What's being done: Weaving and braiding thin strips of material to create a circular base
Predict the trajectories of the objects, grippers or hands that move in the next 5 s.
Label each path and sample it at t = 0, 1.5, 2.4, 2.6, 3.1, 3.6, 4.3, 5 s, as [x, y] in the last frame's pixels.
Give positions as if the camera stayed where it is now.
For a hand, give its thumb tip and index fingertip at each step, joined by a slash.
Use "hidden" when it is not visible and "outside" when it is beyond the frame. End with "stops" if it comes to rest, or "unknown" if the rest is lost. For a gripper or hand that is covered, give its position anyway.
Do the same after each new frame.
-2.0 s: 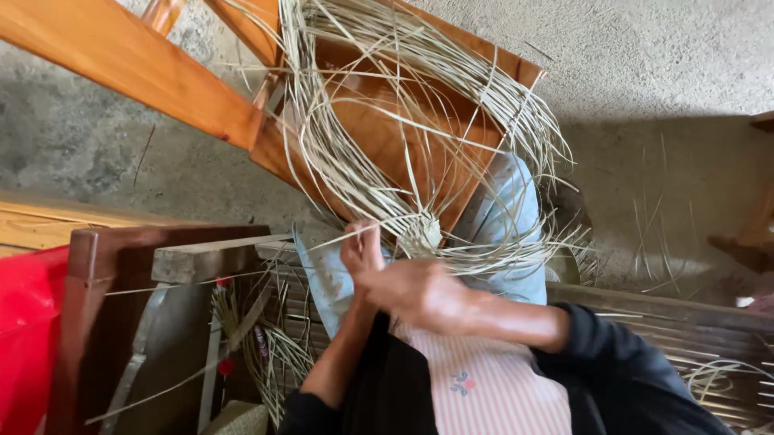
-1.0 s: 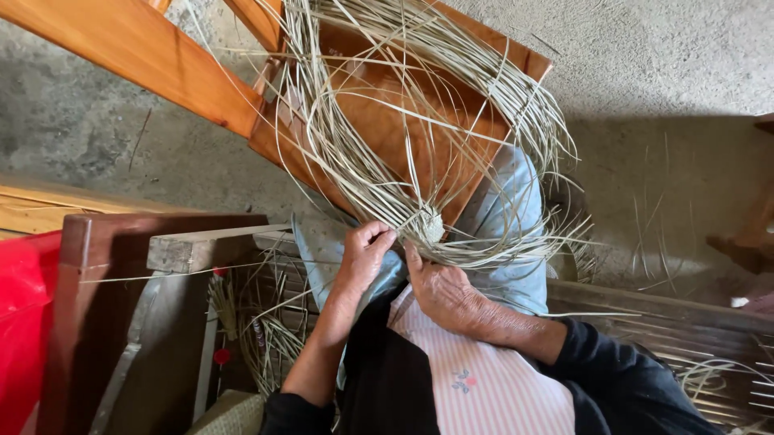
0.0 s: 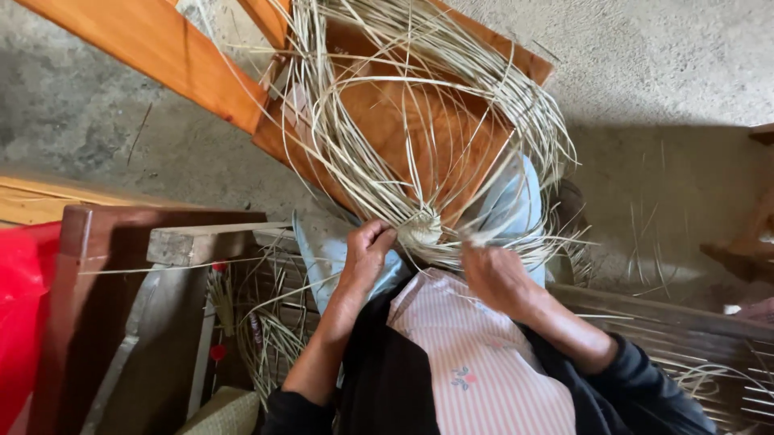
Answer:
woven straw base with long loose strips: [420, 227] [422, 221] [416, 236] [420, 239] [416, 241] [420, 239] [417, 243] [417, 246]
right hand: [469, 257]/[464, 240] [397, 220]/[400, 223] [401, 232]/[410, 233] [413, 227]/[411, 233] [410, 227]/[404, 224] [407, 228]/[411, 229] [402, 226]/[407, 227] [411, 231]/[411, 237]

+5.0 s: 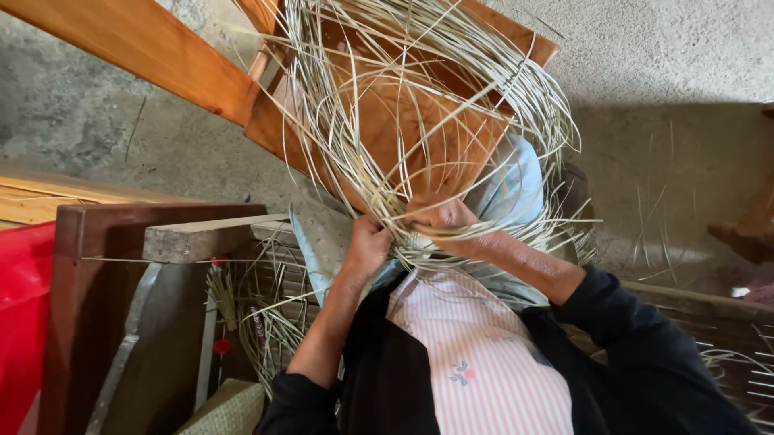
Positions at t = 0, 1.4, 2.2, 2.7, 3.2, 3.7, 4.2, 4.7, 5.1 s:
woven straw base with long loose strips: [415, 238] [413, 243] [409, 242] [409, 248] [407, 242] [401, 238] [413, 222] [406, 213] [408, 222]
left hand: [406, 223]/[406, 222] [405, 231]/[404, 229] [402, 224]/[401, 233] [400, 233]/[404, 230] [391, 245]/[397, 242] [393, 231]/[398, 227] [400, 213]/[400, 202] [387, 203]/[384, 197] [381, 202]/[379, 197]
right hand: [409, 223]/[408, 229] [388, 217]/[393, 214] [392, 211]/[397, 215] [408, 232]/[417, 232] [389, 212]/[399, 207] [409, 243]/[420, 239] [423, 226]/[418, 214] [521, 288]/[500, 290] [425, 252]/[431, 254]

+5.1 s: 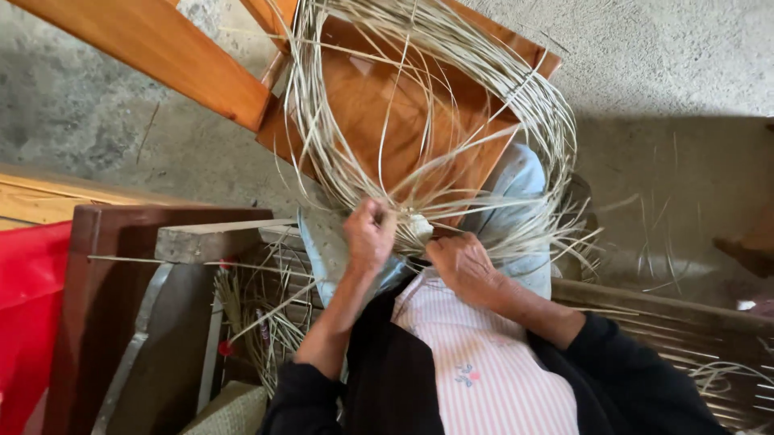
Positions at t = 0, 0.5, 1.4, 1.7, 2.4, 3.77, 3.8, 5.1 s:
left hand: [388, 208]/[386, 203] [301, 196]/[264, 201] [327, 82]/[242, 63] [362, 202]/[358, 209] [400, 218]/[387, 217] [353, 212]/[347, 216] [350, 213]/[344, 216] [415, 208]/[419, 222]
right hand: [430, 257]/[437, 259] [411, 281]/[434, 263] [418, 240]/[425, 246] [415, 242]/[419, 239] [403, 156]/[419, 152] [447, 58]/[448, 54] [449, 58]/[450, 53] [457, 287]/[453, 284]

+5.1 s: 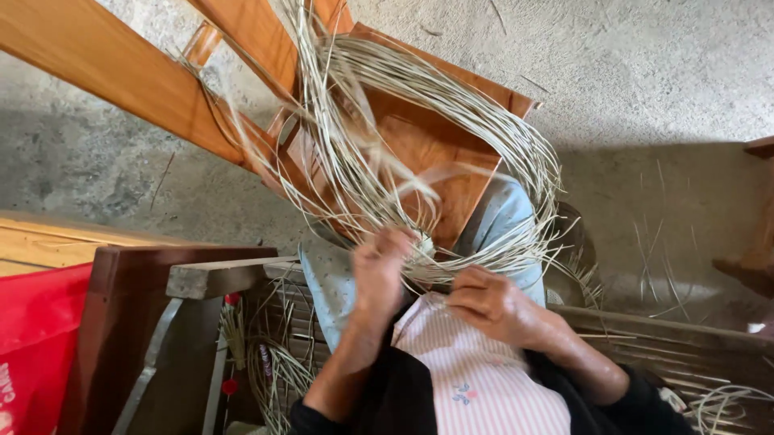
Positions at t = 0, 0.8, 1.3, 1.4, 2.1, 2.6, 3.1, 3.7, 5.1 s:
woven straw base with long loose strips: [417, 247] [409, 248] [407, 246] [407, 246] [409, 247] [406, 247] [412, 245] [410, 244] [403, 256]
left hand: [408, 237]/[411, 250] [275, 176]/[276, 183] [260, 166]/[203, 168] [297, 180]/[253, 178] [405, 248]/[405, 245] [386, 253]/[389, 242] [388, 255]/[382, 260] [386, 250]/[386, 250] [382, 257]/[381, 255]
right hand: [449, 309]/[446, 307] [542, 344]/[542, 350] [534, 238]/[543, 252] [484, 235]/[489, 236] [414, 246]/[402, 240] [413, 242]/[408, 236] [453, 211]/[453, 205] [444, 256]/[427, 237] [396, 243]/[401, 248]

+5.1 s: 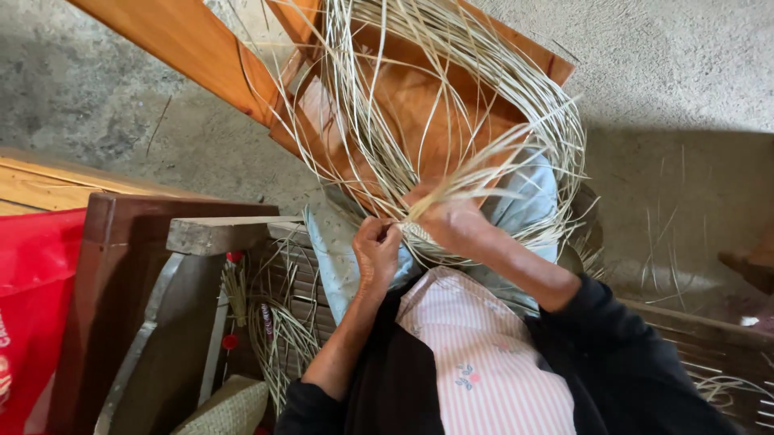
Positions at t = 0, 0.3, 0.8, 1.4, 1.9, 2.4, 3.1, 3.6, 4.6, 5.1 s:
woven straw base with long loose strips: [417, 227] [422, 229] [429, 225] [424, 226] [428, 230] [422, 232] [426, 236] [428, 235] [427, 239] [425, 241]
left hand: [396, 227]/[395, 225] [401, 227]/[401, 225] [403, 227]/[402, 225] [403, 228]/[401, 224] [405, 230]/[404, 225] [409, 228]/[407, 224] [407, 231]/[406, 226] [410, 230]/[405, 234] [406, 229]/[403, 236] [415, 229]/[409, 233]
right hand: [415, 214]/[420, 220] [413, 236]/[425, 222] [444, 219]/[456, 205] [400, 228]/[424, 212] [401, 224]/[428, 213] [383, 225]/[420, 216] [403, 222]/[419, 213] [420, 210]/[431, 217] [409, 219]/[429, 214] [419, 216]/[428, 219]

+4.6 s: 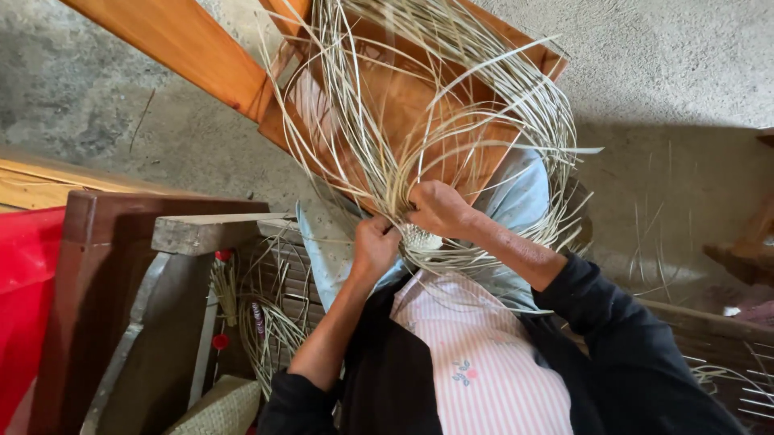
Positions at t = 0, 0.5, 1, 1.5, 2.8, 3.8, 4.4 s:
woven straw base with long loose strips: [420, 236] [418, 238] [418, 240] [417, 249] [417, 251] [416, 253] [412, 236]
left hand: [399, 226]/[396, 234] [408, 226]/[402, 230] [407, 228]/[400, 237] [413, 222]/[409, 231] [412, 228]/[412, 228] [408, 227]/[409, 223] [402, 210]/[405, 208]
right hand: [402, 216]/[422, 211] [412, 213]/[421, 216] [399, 219]/[417, 210] [405, 233]/[415, 225] [420, 224]/[433, 221] [410, 240]/[411, 236] [389, 240]/[396, 216]

